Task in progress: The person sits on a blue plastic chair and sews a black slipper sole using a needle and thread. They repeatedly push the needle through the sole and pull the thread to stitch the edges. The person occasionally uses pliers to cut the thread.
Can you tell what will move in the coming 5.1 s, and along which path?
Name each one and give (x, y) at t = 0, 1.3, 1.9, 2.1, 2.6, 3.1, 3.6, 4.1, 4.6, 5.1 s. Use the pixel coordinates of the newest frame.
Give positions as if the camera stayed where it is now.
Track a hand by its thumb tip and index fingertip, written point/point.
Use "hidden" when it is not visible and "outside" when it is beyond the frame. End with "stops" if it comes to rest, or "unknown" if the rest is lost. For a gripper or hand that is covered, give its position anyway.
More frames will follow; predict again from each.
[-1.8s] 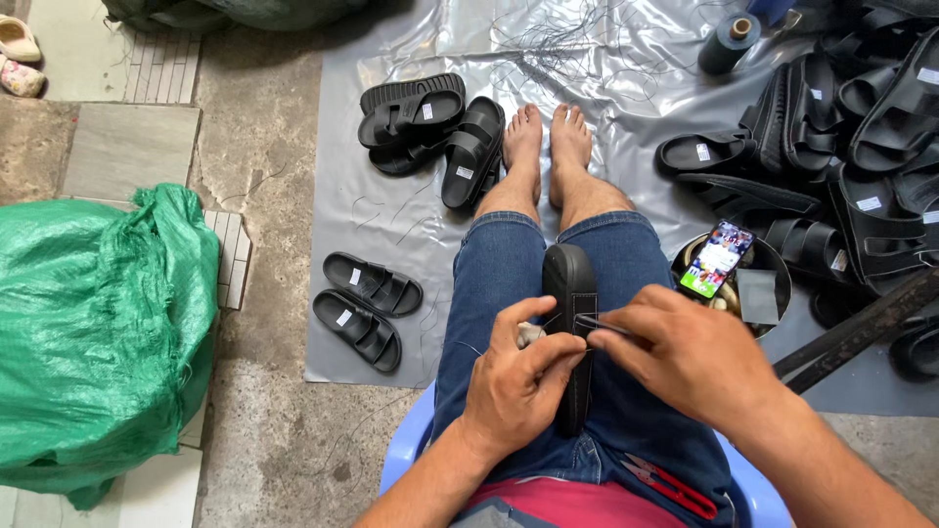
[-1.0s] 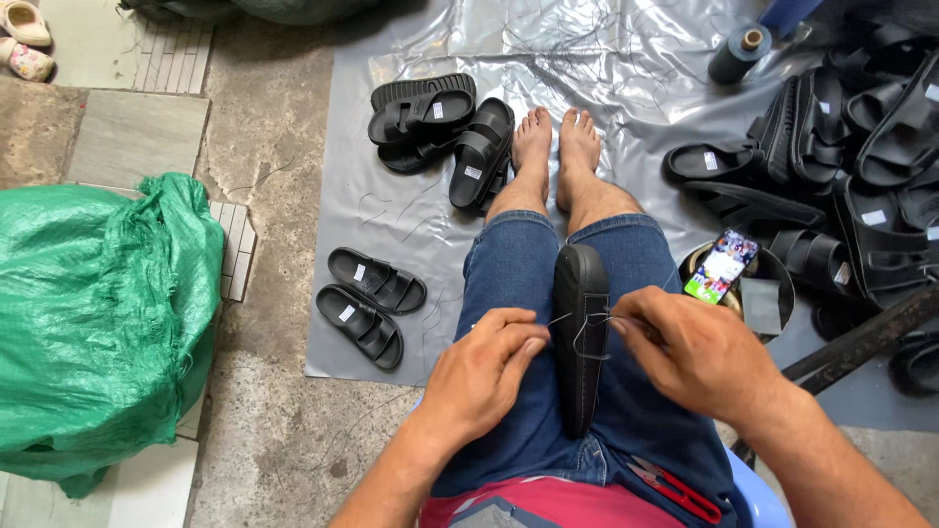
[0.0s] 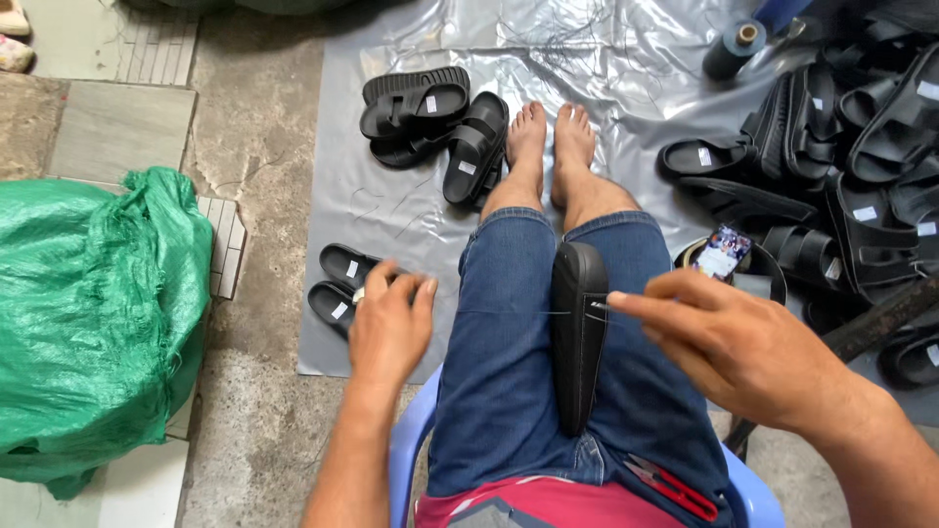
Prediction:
sewing awl needle: (606, 305) (601, 292) (620, 296) (611, 299) (613, 301) (621, 311) (628, 321) (618, 334) (630, 339) (704, 226)
thin sewing thread: (536, 312) hidden (574, 322) (581, 312) (623, 312) (660, 312) (594, 303) (595, 312) (597, 325) (590, 301)
left hand: (432, 286)/(424, 283) (585, 319)/(582, 260) (518, 352)/(526, 355) (558, 341)/(564, 339) (566, 326)/(620, 271) (627, 343)/(626, 288) (581, 307)/(586, 302) (570, 306)/(573, 301) (551, 336)/(555, 293) (561, 357)/(554, 287)
right hand: (654, 338)/(613, 299) (633, 300)/(604, 290) (646, 313)/(629, 294) (642, 318)/(621, 301) (651, 327)/(618, 301) (705, 339)/(655, 286) (614, 342)/(596, 319) (609, 342)/(611, 367) (619, 344)/(619, 355) (665, 253)/(654, 267)

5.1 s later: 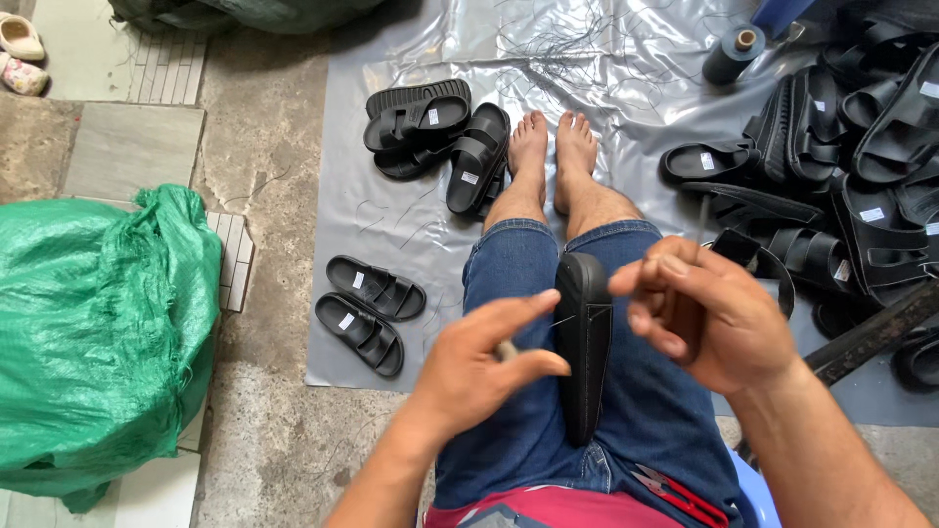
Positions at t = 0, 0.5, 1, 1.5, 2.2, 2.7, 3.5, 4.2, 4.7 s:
black slipper: (582, 348) (586, 344) (581, 341) (581, 343) (586, 333) (590, 330) (601, 341) (595, 345) (589, 346)
sewing awl needle: (701, 235) (761, 223) (608, 305) (595, 303) (612, 292) (615, 292) (612, 303) (682, 318) (616, 323)
thin sewing thread: (590, 311) (629, 300) (581, 312) hidden hidden (596, 301) (621, 303) (643, 305) (602, 333)
left hand: (562, 367)/(554, 297) (555, 334)/(573, 296) (538, 328)/(540, 270) (571, 333)/(571, 272) (595, 320)/(592, 264) (573, 305)/(574, 281) (588, 330)/(598, 294) (610, 318)/(618, 308) (588, 344)/(590, 329)
right hand: (664, 262)/(653, 276) (711, 251)/(710, 269) (659, 336)/(614, 300) (651, 319)/(599, 299) (646, 306)/(619, 291) (639, 306)/(624, 288) (641, 331)/(618, 302) (666, 352)/(658, 247) (613, 338)/(629, 335)

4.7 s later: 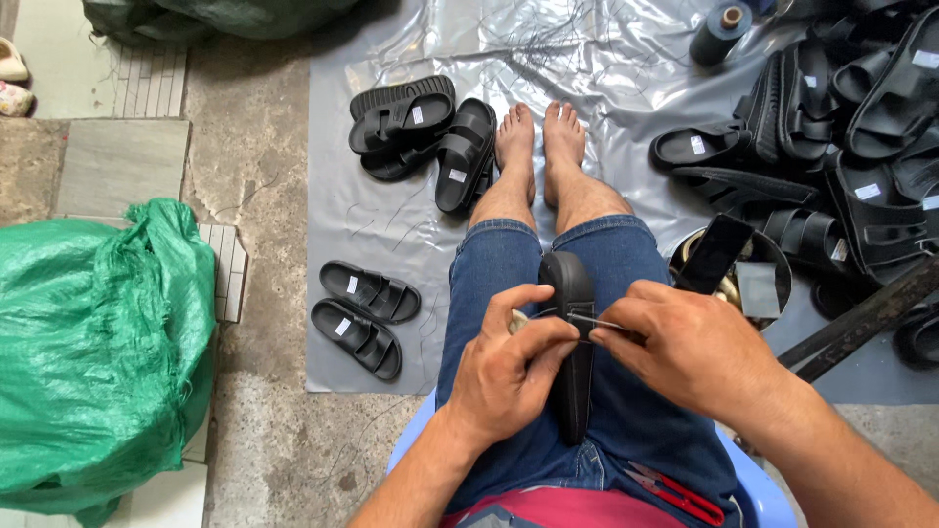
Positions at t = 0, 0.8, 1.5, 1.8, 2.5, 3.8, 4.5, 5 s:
sewing awl needle: (599, 323) (685, 240) (578, 301) (585, 299) (588, 293) hidden (590, 303) (652, 309)
thin sewing thread: (584, 334) (601, 302) hidden hidden hidden (625, 294) (582, 317) (573, 318)
left hand: (569, 347)/(570, 332) (543, 322)/(562, 289) (555, 333)/(551, 268) (564, 329)/(560, 268) (577, 321)/(552, 249) (609, 326)/(606, 281) (565, 334)/(571, 324) (540, 334)/(541, 286)
right hand: (596, 338)/(613, 334) (650, 256)/(650, 277) (629, 309)/(576, 295) (633, 306)/(589, 295) (609, 297)/(597, 286) (698, 311)/(639, 265) (611, 305)/(643, 319) (600, 324)/(604, 331)

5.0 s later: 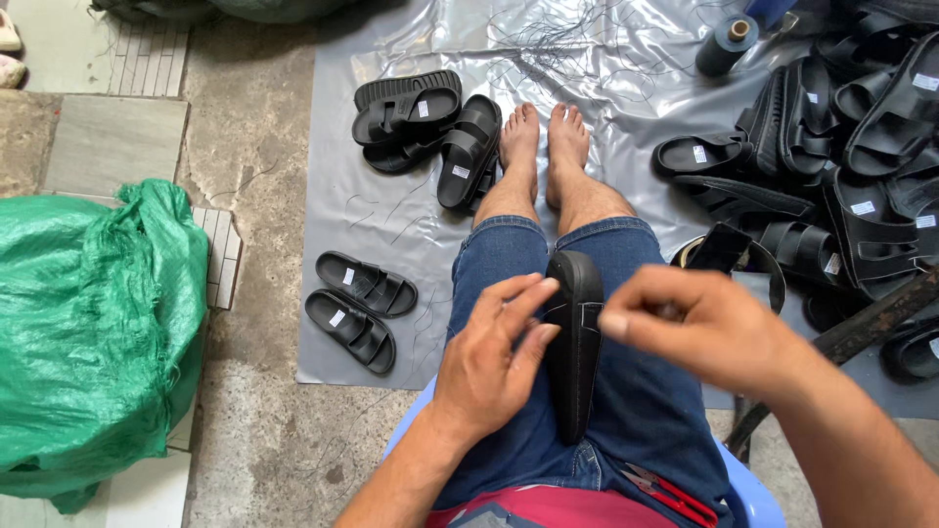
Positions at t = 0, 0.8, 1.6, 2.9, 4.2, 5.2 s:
sewing awl needle: (660, 311) (643, 196) (585, 311) (586, 304) hidden (599, 276)
thin sewing thread: (585, 315) (588, 280) (593, 258) (593, 258) (593, 258) (591, 284)
left hand: (547, 331)/(551, 283) (547, 323)/(567, 291) (562, 342)/(557, 255) (576, 331)/(572, 262) (548, 330)/(594, 275) (560, 281)/(569, 261)
right hand: (607, 324)/(611, 331) (603, 206)/(603, 222) (635, 335)/(587, 309) (622, 317)/(592, 303) (638, 354)/(594, 308) (622, 275)/(592, 245)

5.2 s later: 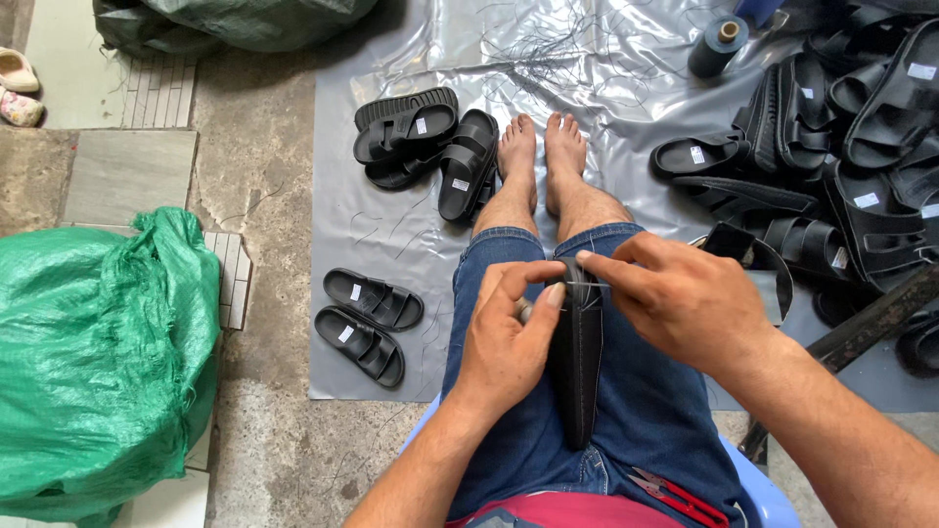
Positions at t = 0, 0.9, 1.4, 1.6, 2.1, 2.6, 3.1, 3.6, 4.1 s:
sewing awl needle: (593, 285) (679, 310) (724, 374) hidden hidden hidden hidden hidden hidden
red thread snips: (681, 500) (681, 500) (681, 500) (663, 488) (664, 489) (682, 448) (602, 309) (590, 289) (594, 291)
thin sewing thread: (581, 295) (581, 334) (599, 329) (594, 323) (561, 303) (528, 283) (518, 270) (539, 279) (539, 278)
left hand: (553, 292)/(561, 272) (550, 377)/(538, 313) (413, 308)/(428, 339) (427, 314)/(419, 291) (587, 340)/(594, 336) (494, 305)/(508, 303) (513, 285)/(524, 288) (531, 275)/(541, 280) (533, 263)/(542, 271)
right hand: (616, 282)/(584, 255) (638, 337)/(624, 348) (676, 370)/(682, 353) (674, 501)/(681, 475) (682, 512)/(668, 476) (695, 471)/(681, 446) (590, 326)/(586, 290) (576, 295)/(576, 275) (574, 300)/(574, 277)

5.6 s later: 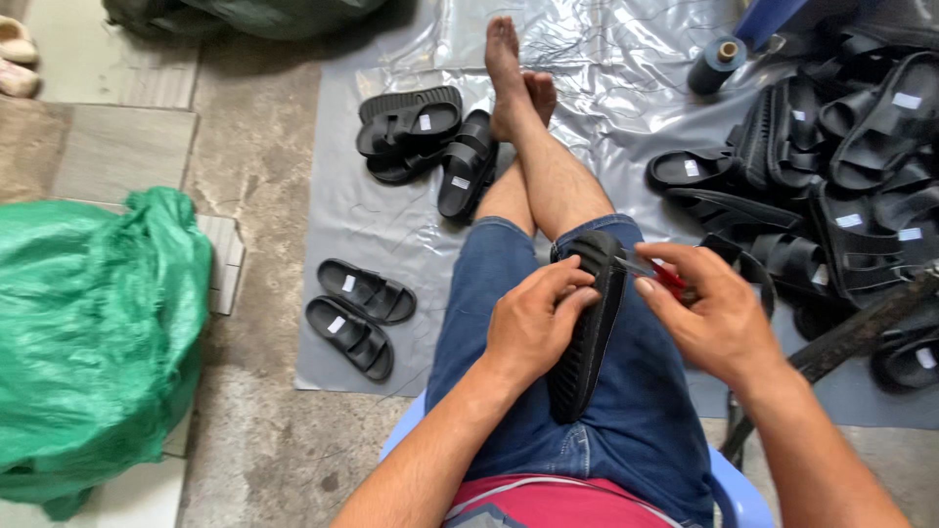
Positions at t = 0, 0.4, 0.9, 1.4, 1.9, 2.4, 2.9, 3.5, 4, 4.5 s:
black slipper: (588, 329) (606, 328) (614, 330) (616, 326) (571, 254) (554, 319) (560, 327) (540, 315) (564, 315) (568, 315)
sewing awl needle: hidden hidden hidden hidden hidden hidden (601, 444) (606, 400) (609, 363) (582, 395)
red thread snips: (662, 274) (677, 269) (681, 268) (687, 232) (621, 218) (578, 387) (588, 423) (622, 453) stops
left hand: (590, 293)/(590, 279) (616, 271)/(612, 263) (630, 275)/(626, 267) (614, 269)/(610, 268) (491, 261)/(495, 243) (531, 361)/(528, 334) (548, 409)/(533, 358) (545, 391)/(509, 336) (582, 426)/(545, 335) (560, 419)/(554, 344)
right hand: (643, 286)/(639, 251) (663, 286)/(662, 255) (668, 280)/(675, 276) (660, 240)/(669, 227) (592, 246)/(608, 165) (551, 405)/(565, 362) (558, 437)/(576, 426) (619, 429)/(607, 380) (590, 368)/(594, 306) (612, 422)/(584, 393)

